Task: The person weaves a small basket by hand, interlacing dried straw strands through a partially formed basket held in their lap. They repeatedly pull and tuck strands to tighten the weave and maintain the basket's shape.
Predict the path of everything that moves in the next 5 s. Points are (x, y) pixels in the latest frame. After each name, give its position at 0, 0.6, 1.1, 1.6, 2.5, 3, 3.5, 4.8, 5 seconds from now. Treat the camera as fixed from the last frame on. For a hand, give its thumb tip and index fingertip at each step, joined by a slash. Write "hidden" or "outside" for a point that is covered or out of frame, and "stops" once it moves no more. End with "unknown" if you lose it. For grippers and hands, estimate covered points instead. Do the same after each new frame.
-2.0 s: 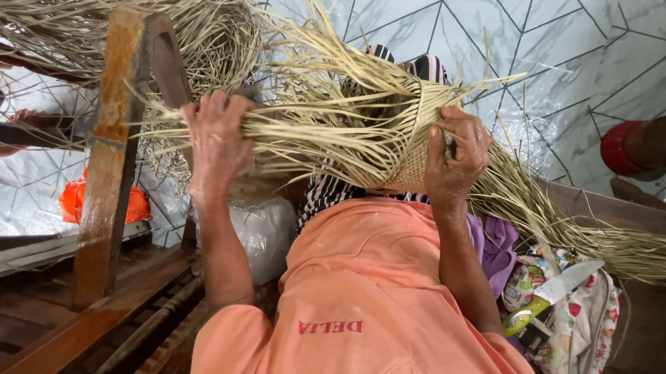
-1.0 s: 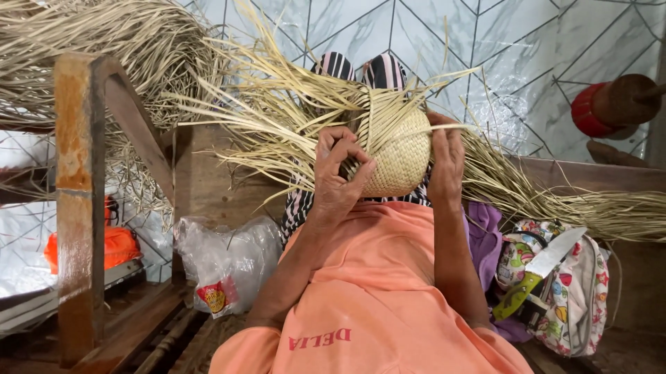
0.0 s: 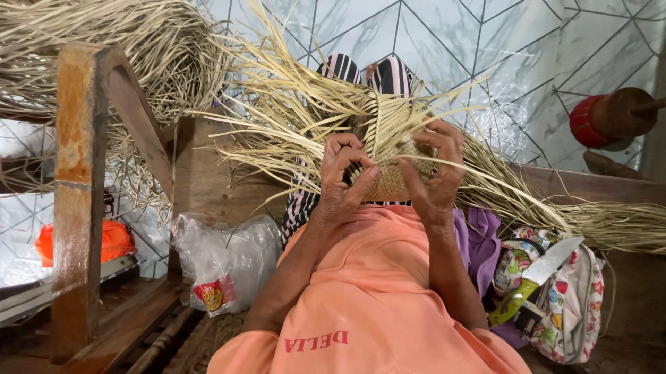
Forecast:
left hand: (376, 160)/(371, 165) (375, 165)/(369, 167) (376, 164)/(369, 167) (375, 162)/(369, 167) (373, 159)/(368, 161) (372, 158)/(368, 163) (370, 159)/(366, 163) (362, 188)/(355, 195) (368, 189)/(351, 177)
right hand: (401, 155)/(413, 137) (427, 112)/(424, 92) (422, 140)/(416, 90) (377, 175)/(412, 88) (414, 169)/(418, 152) (444, 131)/(437, 112) (378, 159)/(391, 149) (386, 132)/(394, 133) (386, 128)/(393, 132)

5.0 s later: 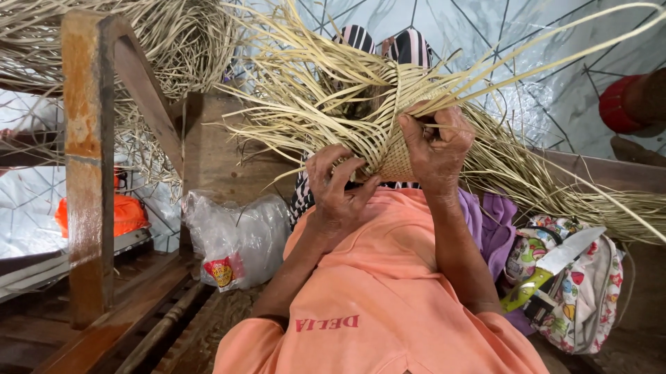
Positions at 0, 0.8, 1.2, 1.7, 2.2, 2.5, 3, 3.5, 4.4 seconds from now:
left hand: (381, 176)/(363, 163) (390, 188)/(377, 148) (396, 181)/(375, 134) (392, 162)/(370, 124) (390, 140)/(394, 134) (385, 174)/(383, 143) (385, 160)/(381, 136) (388, 152)/(379, 136) (379, 165)/(378, 130)

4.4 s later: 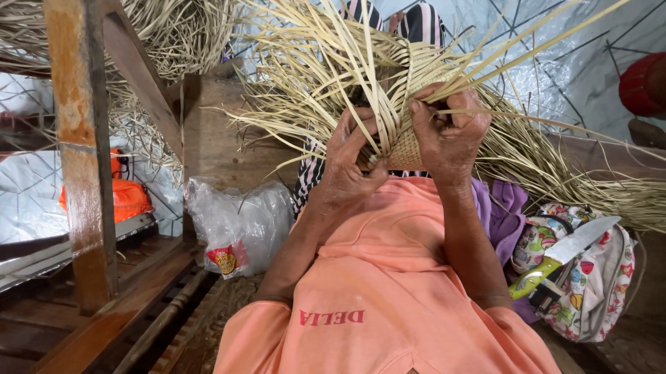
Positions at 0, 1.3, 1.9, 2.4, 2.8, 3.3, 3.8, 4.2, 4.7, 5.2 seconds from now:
left hand: (388, 157)/(389, 120) (392, 143)/(386, 122) (389, 142)/(390, 125) (394, 136)/(391, 124) (396, 134)/(390, 121) (394, 127)/(385, 111) (401, 101)/(395, 84) (390, 108)/(373, 86) (389, 114)/(376, 99) (390, 115)/(382, 103)
right hand: (417, 100)/(422, 92) (417, 95)/(423, 92) (415, 95)/(421, 93) (414, 96)/(420, 93) (414, 96)/(420, 93) (412, 96)/(418, 93) (419, 79)/(425, 85) (422, 98)/(428, 88) (403, 115)/(416, 118) (415, 121)/(416, 121)

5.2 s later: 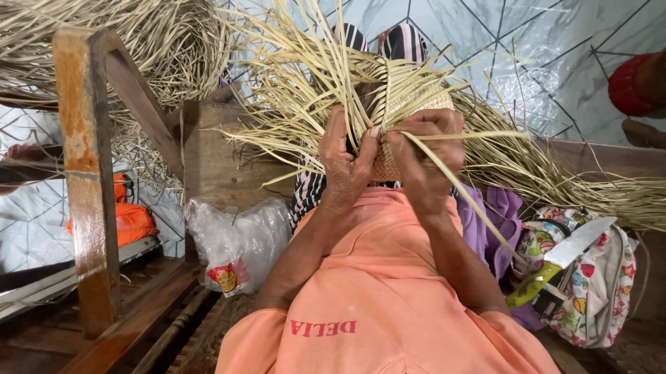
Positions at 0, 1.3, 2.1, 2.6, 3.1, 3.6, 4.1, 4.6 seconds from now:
partly woven straw basket: (391, 117) (392, 118) (378, 126) (371, 130) (378, 131) (392, 130) stops
left hand: (370, 127)/(363, 117) (378, 148)/(371, 124) (318, 174)/(332, 144) (86, 109)/(125, 107) outside (353, 168)/(357, 168) (383, 141)/(375, 144) (381, 142)/(385, 144)
right hand: (393, 132)/(394, 131) (380, 129)/(392, 138) (388, 123)/(391, 122) (386, 121)/(392, 124) (390, 122)/(399, 128) (390, 130)/(399, 130) (394, 125)/(401, 128) (399, 153)/(401, 145)

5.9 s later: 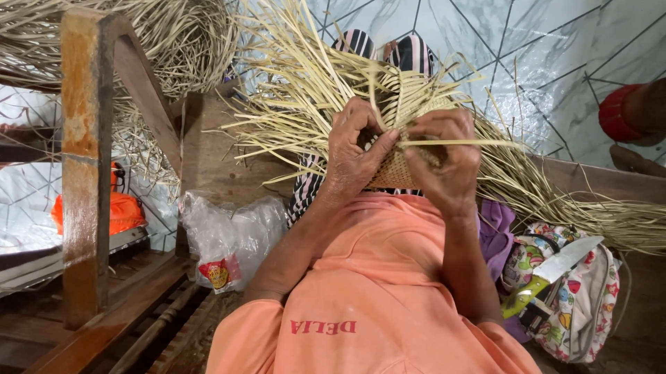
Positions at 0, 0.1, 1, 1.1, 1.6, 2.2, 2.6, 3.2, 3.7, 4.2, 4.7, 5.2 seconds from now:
left hand: (395, 126)/(382, 135) (396, 126)/(382, 134) (396, 133)/(389, 130) (397, 136)/(389, 131) (395, 140)/(389, 136) (393, 137)/(398, 139) (393, 134)/(396, 138) (397, 123)/(379, 131) (395, 121)/(382, 126) (398, 135)/(387, 124) (397, 135)/(395, 119) (394, 130)/(392, 125)
right hand: (406, 141)/(414, 134) (398, 148)/(409, 141) (460, 113)/(449, 113) (466, 107)/(447, 105) (397, 139)/(405, 138) (403, 146)/(410, 148) (412, 112)/(415, 114) (418, 115)/(421, 119) (405, 133)/(408, 143) (423, 118)/(427, 128) (416, 135)/(415, 128) (399, 124)/(404, 126)

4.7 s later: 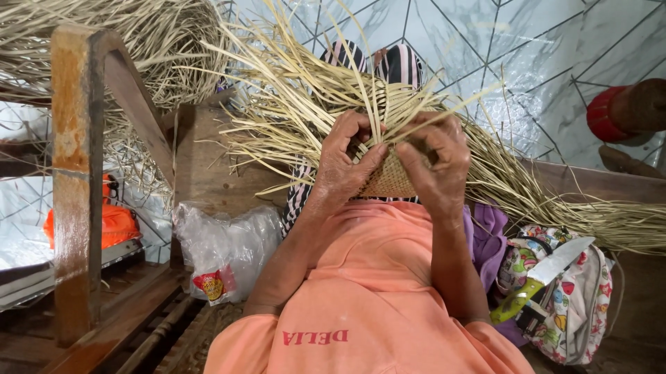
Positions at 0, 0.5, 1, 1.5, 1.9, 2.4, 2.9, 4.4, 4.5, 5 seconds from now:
left hand: (384, 141)/(382, 126) (381, 136)/(379, 131) (385, 140)/(393, 136) (392, 136)/(379, 131) (385, 121)/(374, 125) (384, 122)/(379, 122) (387, 126)/(382, 123) (385, 136)/(392, 131) (382, 133)/(391, 133) (391, 126)/(387, 118)
right hand: (403, 141)/(402, 134) (386, 131)/(391, 132) (395, 147)/(400, 150) (375, 100)/(383, 97) (398, 125)/(405, 118) (404, 134)/(402, 136) (417, 128)/(416, 130) (393, 146)/(398, 142) (401, 144)/(401, 138) (376, 94)/(386, 89)

